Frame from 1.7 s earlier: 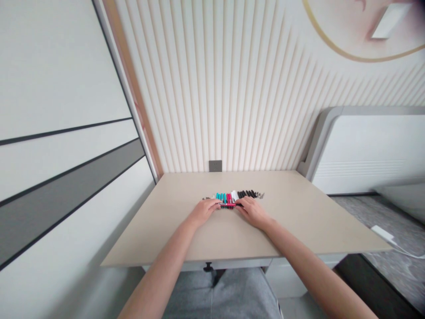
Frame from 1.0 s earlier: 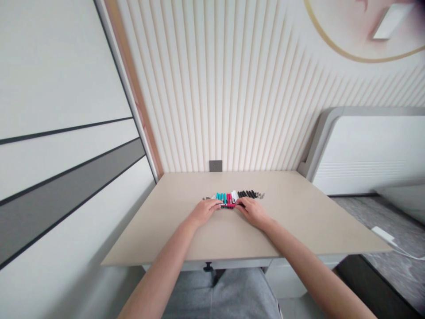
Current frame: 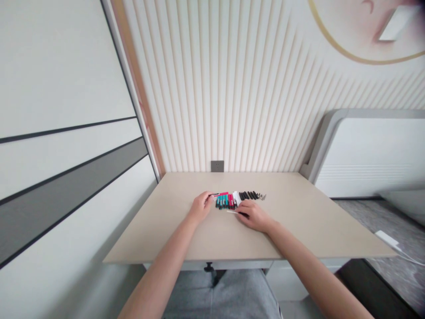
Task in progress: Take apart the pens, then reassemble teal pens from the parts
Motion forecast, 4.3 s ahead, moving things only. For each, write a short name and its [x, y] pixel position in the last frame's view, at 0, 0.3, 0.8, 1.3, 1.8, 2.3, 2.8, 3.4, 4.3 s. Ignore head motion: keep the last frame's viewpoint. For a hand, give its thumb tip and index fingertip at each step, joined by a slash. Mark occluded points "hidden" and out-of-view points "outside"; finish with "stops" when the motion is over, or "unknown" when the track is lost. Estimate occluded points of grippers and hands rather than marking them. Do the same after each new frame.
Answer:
pink pen barrel with black end: [218, 194] [225, 208] [227, 210] [211, 191] [208, 190] [208, 191] [206, 189] [210, 189] [233, 199]
white ink refill: [233, 213] [230, 218] [231, 217] [232, 216] [232, 217] [231, 224] stops
left hand: [213, 197]/[216, 197] [220, 208]/[222, 210] [224, 208]/[223, 210] [207, 192]/[208, 195] [204, 191]/[205, 195] [205, 192]/[206, 194] [202, 191]/[203, 193] [206, 192]/[208, 191] [221, 211]/[227, 203]
right hand: [239, 215]/[236, 215] [236, 217]/[234, 213] [236, 216]/[233, 215] [239, 215]/[234, 214] [240, 214]/[235, 216] [233, 214]/[231, 217] [216, 204]/[213, 204] [218, 198]/[213, 193] [233, 197]/[231, 192]

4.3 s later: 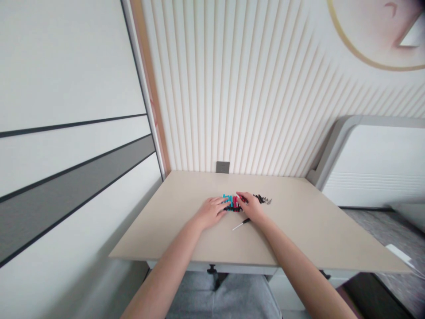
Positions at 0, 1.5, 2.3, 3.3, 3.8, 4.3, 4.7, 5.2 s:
white ink refill: [238, 227] [238, 225] [237, 211] [236, 206] [239, 209] [246, 199] [246, 202] [244, 203]
black pen grip section: [246, 221] [247, 219] [247, 212] [255, 211] [256, 212] [259, 210] [255, 208] [253, 208]
left hand: [226, 212]/[233, 204] [229, 212]/[235, 208] [233, 212]/[233, 213] [228, 205]/[227, 207] [230, 210]/[229, 212] [227, 203]/[230, 197] [225, 202]/[227, 202] [207, 199]/[210, 194]
right hand: [239, 198]/[236, 194] [245, 223]/[240, 216] [245, 214]/[238, 212] [251, 209]/[249, 211] [251, 211]/[247, 211] [254, 208]/[251, 209] [252, 207]/[250, 209] [250, 207]/[248, 209]

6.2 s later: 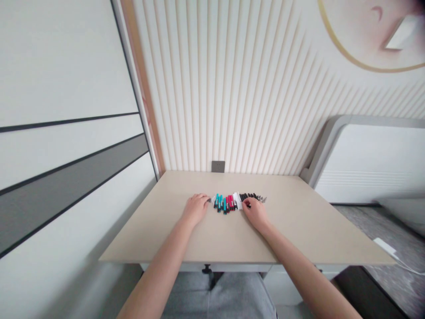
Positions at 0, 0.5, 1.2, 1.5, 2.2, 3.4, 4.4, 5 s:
black pen grip section: [248, 205] [248, 207] [239, 214] [239, 213] [243, 207] [260, 190] [253, 199] [253, 199]
left hand: [206, 203]/[211, 200] [207, 203]/[211, 199] [227, 212]/[229, 213] [228, 214]/[228, 215] [198, 199]/[198, 201] [203, 201]/[205, 201] stops
right hand: [245, 204]/[243, 206] [245, 206]/[244, 208] [233, 214]/[230, 214] [232, 214]/[230, 215] [239, 207]/[236, 203] [263, 194]/[261, 191] [252, 200]/[250, 198] [252, 199]/[250, 199]

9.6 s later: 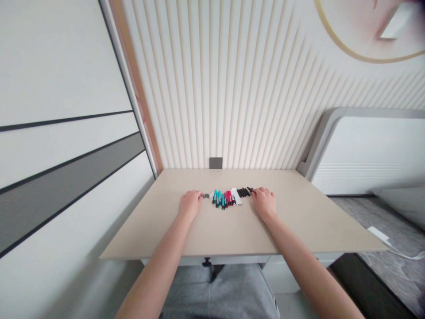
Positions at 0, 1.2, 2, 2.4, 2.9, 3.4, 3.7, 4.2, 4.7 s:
right hand: [254, 192]/[253, 193] [252, 194]/[251, 194] [252, 196]/[248, 194] [250, 194]/[247, 192] [249, 195]/[245, 193] [251, 194]/[247, 192] [263, 193]/[259, 189] [259, 193]/[254, 192] [258, 194]/[253, 193]

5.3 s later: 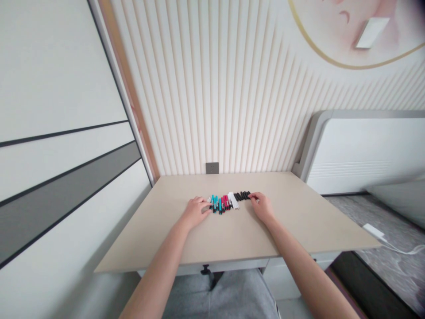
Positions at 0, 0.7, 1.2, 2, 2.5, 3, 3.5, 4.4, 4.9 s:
teal pen barrel with black end: [212, 203] [211, 204] [211, 203] [227, 208] [223, 212] [204, 195] [204, 196] [216, 204] [218, 203]
left hand: [210, 212]/[212, 207] [211, 211]/[212, 207] [208, 207]/[211, 205] [217, 208]/[222, 206] [220, 215]/[222, 212] [201, 197]/[202, 196] [200, 199]/[200, 198] [212, 208]/[212, 205] [215, 208]/[217, 206]
right hand: [253, 199]/[248, 198] [252, 201]/[247, 200] [252, 202]/[247, 201] [236, 211]/[231, 208] [231, 218]/[229, 218] [218, 196]/[215, 196] [214, 195]/[213, 197] [225, 204]/[223, 204] [227, 203]/[225, 201]

